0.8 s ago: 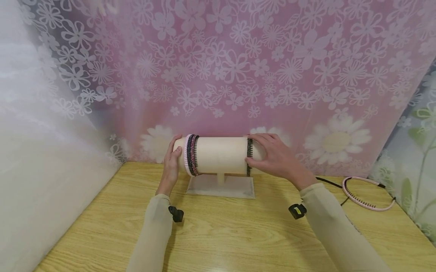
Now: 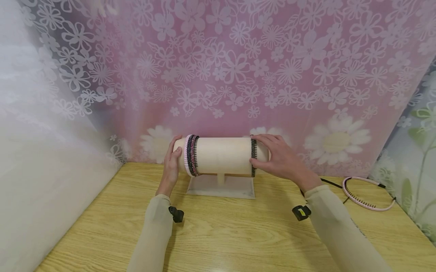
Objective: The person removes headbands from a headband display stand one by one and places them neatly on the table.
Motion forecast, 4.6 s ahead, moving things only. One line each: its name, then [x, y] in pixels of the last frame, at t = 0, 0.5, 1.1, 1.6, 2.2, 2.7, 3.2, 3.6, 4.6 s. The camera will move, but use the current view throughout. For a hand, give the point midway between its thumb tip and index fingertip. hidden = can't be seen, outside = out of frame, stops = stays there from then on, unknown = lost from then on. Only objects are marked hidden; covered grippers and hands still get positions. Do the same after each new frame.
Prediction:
black toothed headband: [254, 156] [256, 155] [259, 155] [261, 155] [264, 155] [265, 155] [265, 155] [266, 155] [275, 153]
right hand: [255, 149] [258, 149] [261, 149] [262, 150] [265, 150] [267, 151] [270, 157] [271, 159] [283, 161]

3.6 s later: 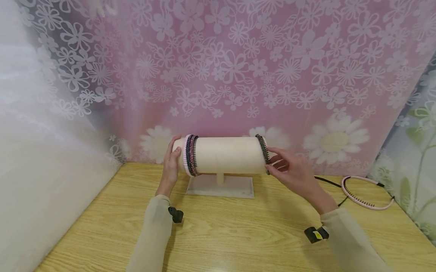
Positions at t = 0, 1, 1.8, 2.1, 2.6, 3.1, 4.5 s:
black toothed headband: [265, 154] [274, 153] [285, 168] [286, 174] [283, 175] [280, 181] [276, 190]
right hand: [271, 159] [282, 160] [292, 174] [291, 179] [289, 183] [282, 189] [277, 191]

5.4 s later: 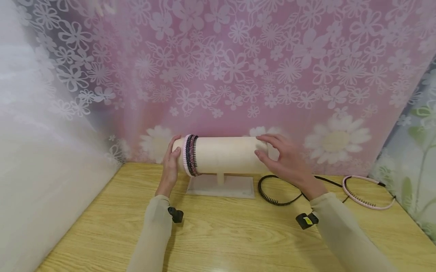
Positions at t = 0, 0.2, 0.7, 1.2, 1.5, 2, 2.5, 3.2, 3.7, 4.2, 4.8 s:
right hand: [261, 147] [252, 143] [245, 147] [243, 150] [229, 150] [203, 152] [193, 150] [192, 151] [193, 150] [195, 150] [197, 149]

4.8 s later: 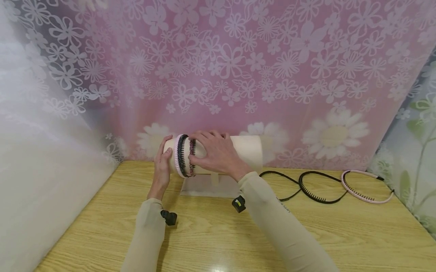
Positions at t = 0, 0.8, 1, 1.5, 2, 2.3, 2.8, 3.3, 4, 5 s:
pink and brown patterned headband: [192, 155] [192, 155] [193, 155] [195, 156] [198, 156] [200, 156] [202, 156] [206, 156] [211, 156] [215, 156]
right hand: [194, 147] [194, 149] [194, 149] [197, 150] [200, 149] [201, 149] [204, 150] [207, 150] [213, 150] [216, 150]

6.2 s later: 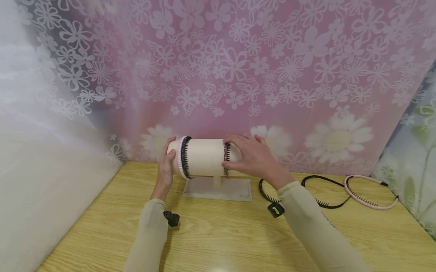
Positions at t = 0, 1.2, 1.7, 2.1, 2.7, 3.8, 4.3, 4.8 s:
pink and brown patterned headband: [226, 158] [229, 158] [231, 157] [235, 157] [240, 157] [247, 156] [250, 157] [254, 157]
right hand: [227, 152] [229, 152] [231, 152] [235, 152] [240, 153] [248, 153] [251, 153] [255, 154]

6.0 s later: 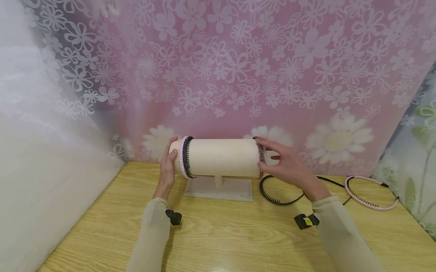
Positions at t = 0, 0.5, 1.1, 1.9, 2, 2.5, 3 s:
pink and brown patterned headband: [262, 157] [262, 157] [264, 156] [264, 156] [265, 156] [268, 156] [272, 155]
right hand: [261, 152] [264, 154] [268, 155] [269, 155] [270, 155] [272, 155] [278, 155]

